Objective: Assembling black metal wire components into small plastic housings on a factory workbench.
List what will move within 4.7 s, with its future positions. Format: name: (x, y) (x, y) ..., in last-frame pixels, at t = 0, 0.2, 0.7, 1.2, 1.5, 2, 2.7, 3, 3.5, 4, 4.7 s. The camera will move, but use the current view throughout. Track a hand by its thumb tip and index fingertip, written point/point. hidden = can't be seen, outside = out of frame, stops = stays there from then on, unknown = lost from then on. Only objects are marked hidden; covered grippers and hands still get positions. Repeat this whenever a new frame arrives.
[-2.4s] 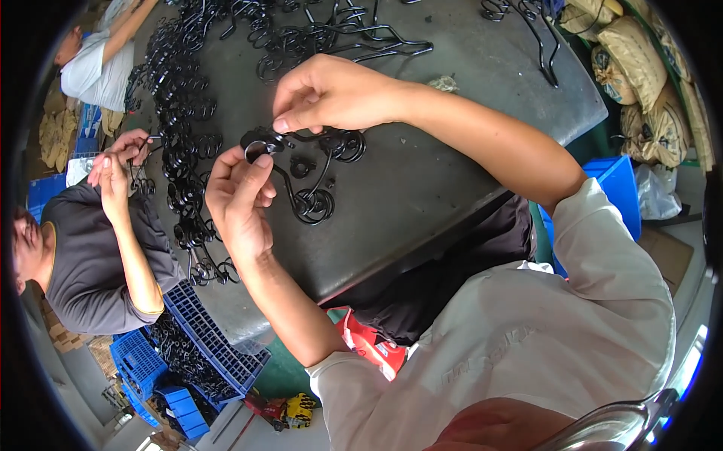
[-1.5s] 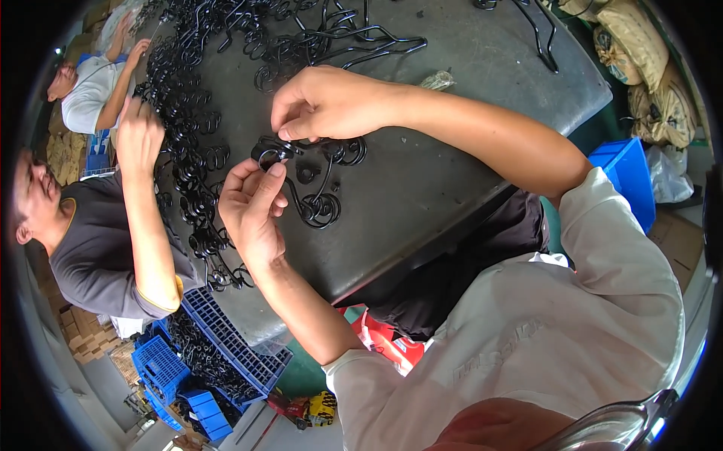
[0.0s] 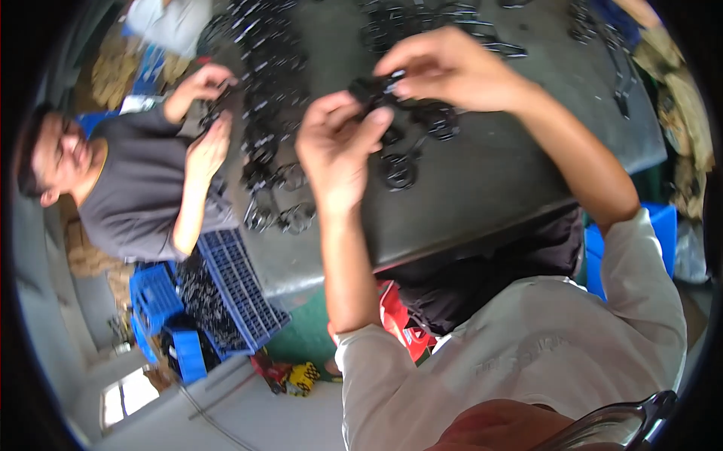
black wire frame with coil springs: (409, 133) (409, 141) (404, 139) (407, 137) (414, 135) (397, 141) stops
black ring clamp: (368, 90) (371, 93) (370, 90) (369, 94) (374, 97) (359, 104) (344, 110) (346, 110) (353, 110) (360, 114) (367, 105)
left hand: (382, 114)/(353, 99) (389, 112)/(362, 97) (387, 104)/(363, 95) (384, 108)/(365, 97) (387, 110)/(366, 102) (375, 119)/(352, 107) (354, 120)/(331, 101) (357, 123)/(333, 106) (365, 122)/(340, 104) (367, 119)/(353, 94) (371, 114)/(356, 88)
right hand: (396, 92)/(382, 79) (407, 90)/(386, 77) (403, 87)/(384, 76) (402, 92)/(385, 83) (401, 92)/(387, 82) (392, 98)/(380, 90) (382, 106)/(370, 92) (389, 101)/(378, 90) (387, 99)/(374, 90) (389, 95)/(378, 91) (403, 90)/(395, 84)

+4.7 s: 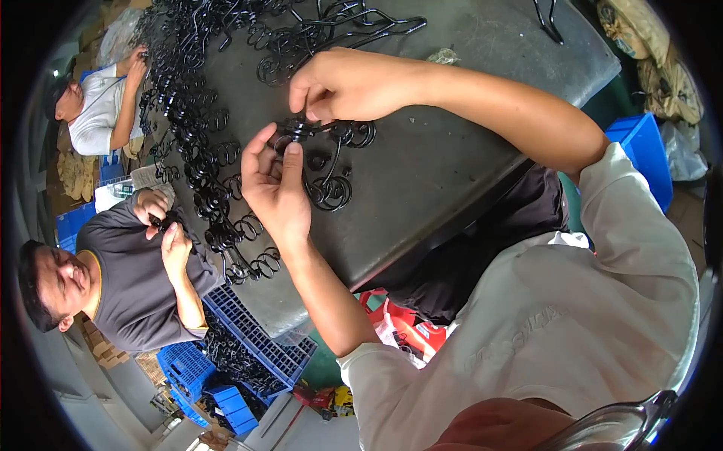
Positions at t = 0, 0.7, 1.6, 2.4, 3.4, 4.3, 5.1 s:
black wire frame with coil springs: (325, 161) (352, 164) (343, 160) stops
black ring clamp: (289, 138) hidden (304, 118) stops
black round washer plate: (317, 161) (317, 161) (317, 161) (289, 155) (299, 140) (305, 140) (304, 136)
left hand: (295, 145)/(274, 126) (326, 138)/(301, 114) (271, 161)/(263, 152) (272, 155)/(276, 147) (303, 157)/(281, 135) (311, 155)/(290, 128) (303, 147)/(289, 132)
right hand: (315, 110)/(307, 107) (289, 132)/(316, 123) (297, 132)/(309, 124) (300, 123)/(311, 124) (299, 119)/(309, 121) (298, 124)/(308, 124) (323, 117)/(310, 119)

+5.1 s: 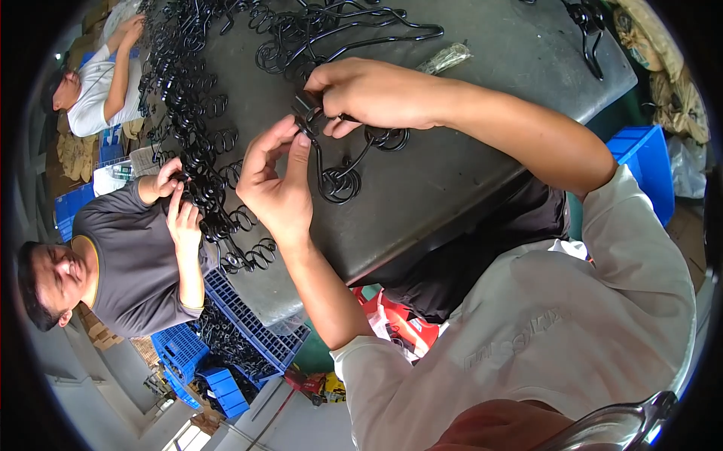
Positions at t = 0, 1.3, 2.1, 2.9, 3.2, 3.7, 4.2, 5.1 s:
black wire frame with coil springs: (345, 153) (351, 161) (354, 167) (358, 162) stops
black ring clamp: (306, 106) (304, 114) (305, 120) (305, 121) (306, 120) (306, 122) (307, 120) (313, 126)
black round washer plate: (304, 127) (304, 141) (308, 143) (307, 142) (309, 142) (297, 152) (300, 168) (303, 152)
left hand: (303, 137)/(289, 120) (298, 145)/(279, 136) (319, 143)/(305, 131) (318, 143)/(312, 136) (311, 140)/(309, 136) (313, 153)/(306, 134) (323, 177)/(312, 132) (328, 159)/(309, 129)
right hand: (325, 107)/(312, 108) (297, 126)/(309, 122) (314, 135)/(323, 118) (317, 136)/(331, 119) (314, 132)/(330, 117) (312, 135)/(331, 119) (313, 128)/(332, 122) (315, 115)/(326, 122)

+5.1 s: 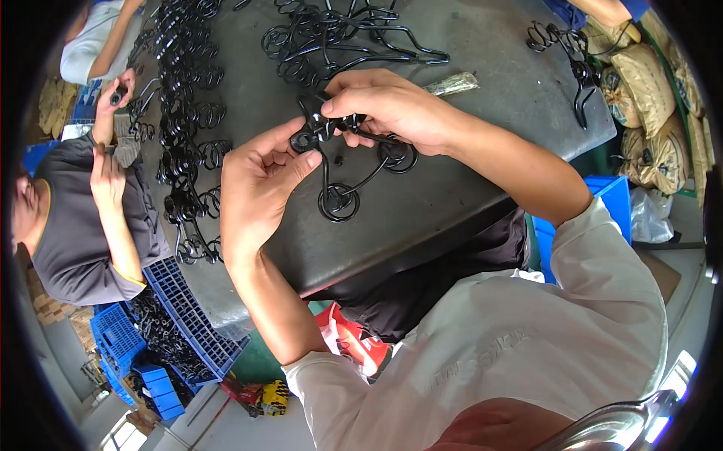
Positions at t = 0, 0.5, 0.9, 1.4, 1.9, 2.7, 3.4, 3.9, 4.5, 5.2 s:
black wire frame with coil springs: (352, 163) (350, 168) (347, 171) (338, 175) (339, 169) (343, 164) (352, 159) (361, 160) (367, 160) (385, 172)
black ring clamp: (316, 117) (315, 108) (311, 113) (307, 117) (310, 121) (310, 118) (320, 114) (329, 114) (334, 111) (346, 124)
black round washer plate: (303, 141) (305, 140) (301, 142) (298, 143) (300, 144) (302, 140) (296, 165) (292, 181) (308, 165) (328, 146)
left hand: (320, 155)/(305, 122) (316, 158)/(314, 132) (312, 155)/(309, 148) (310, 157)/(306, 147) (312, 161)/(298, 125) (315, 157)/(301, 122) (300, 154)/(297, 145) (322, 171)/(314, 152) (299, 171)/(287, 155) (335, 145)/(333, 124)
right hand: (324, 106)/(329, 117) (319, 123)/(326, 122) (309, 133)/(325, 120) (311, 135)/(315, 111) (340, 137)/(330, 102) (341, 127)/(325, 96) (358, 129)/(339, 90) (369, 133)/(345, 93) (378, 132)/(352, 92) (389, 142)/(356, 98)

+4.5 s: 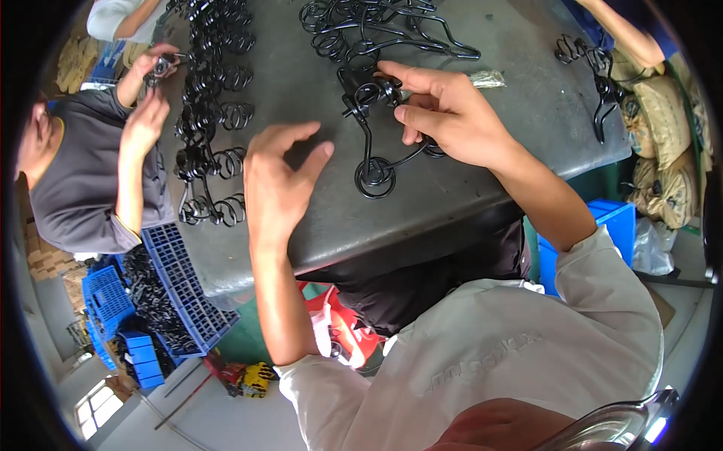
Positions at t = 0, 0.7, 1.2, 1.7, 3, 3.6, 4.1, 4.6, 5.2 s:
black wire frame with coil springs: (387, 141) (405, 155) (397, 145) (362, 143) (361, 145) (360, 156) stops
black ring clamp: (361, 89) (373, 103) (369, 93) (341, 92) stops
black round washer plate: (328, 139) (350, 123) (322, 136) (303, 108) (329, 113) stops
small black nut: (357, 137) (357, 137) (357, 137) (357, 137) (357, 137) (357, 137) (357, 137) (316, 120) (316, 114)
left hand: (318, 144)/(308, 127) (357, 123)/(359, 102) (328, 136)/(329, 113) (309, 116)/(295, 85) (327, 126)/(311, 101) (302, 130)/(304, 119) (334, 152)/(332, 134) (315, 137)/(303, 113) (313, 129)/(302, 105)
right hand: (402, 115)/(381, 74) (412, 125)/(385, 79) (407, 116)/(382, 74) (376, 116)/(360, 73) (378, 115)/(365, 73) (377, 122)/(360, 81) stops

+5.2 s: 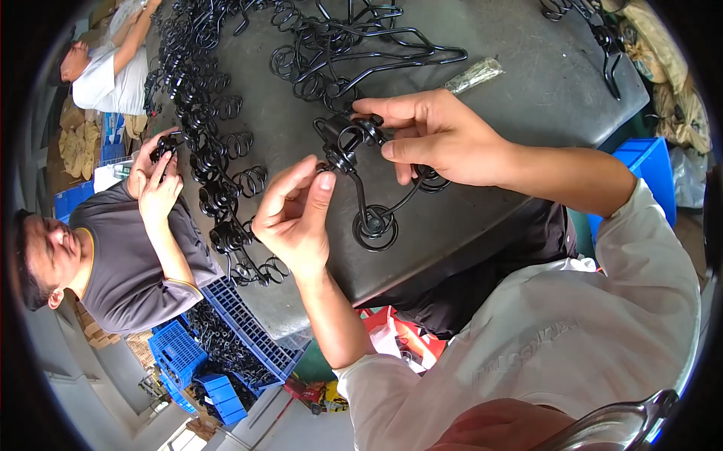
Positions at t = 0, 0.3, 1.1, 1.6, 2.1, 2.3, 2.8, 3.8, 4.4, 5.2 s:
small black nut: (322, 168) (305, 171) (314, 172) (328, 172) (327, 170) (324, 172) (327, 174) (325, 175) (328, 168) (331, 164)
left hand: (326, 178)/(307, 159) (303, 178)/(291, 156) (322, 182)/(303, 165) (334, 180)/(316, 165) (333, 180)/(314, 166) (327, 178)/(314, 171) (311, 169)/(328, 188) (304, 174)/(323, 181) (337, 177)/(314, 167) (291, 170)/(271, 147)

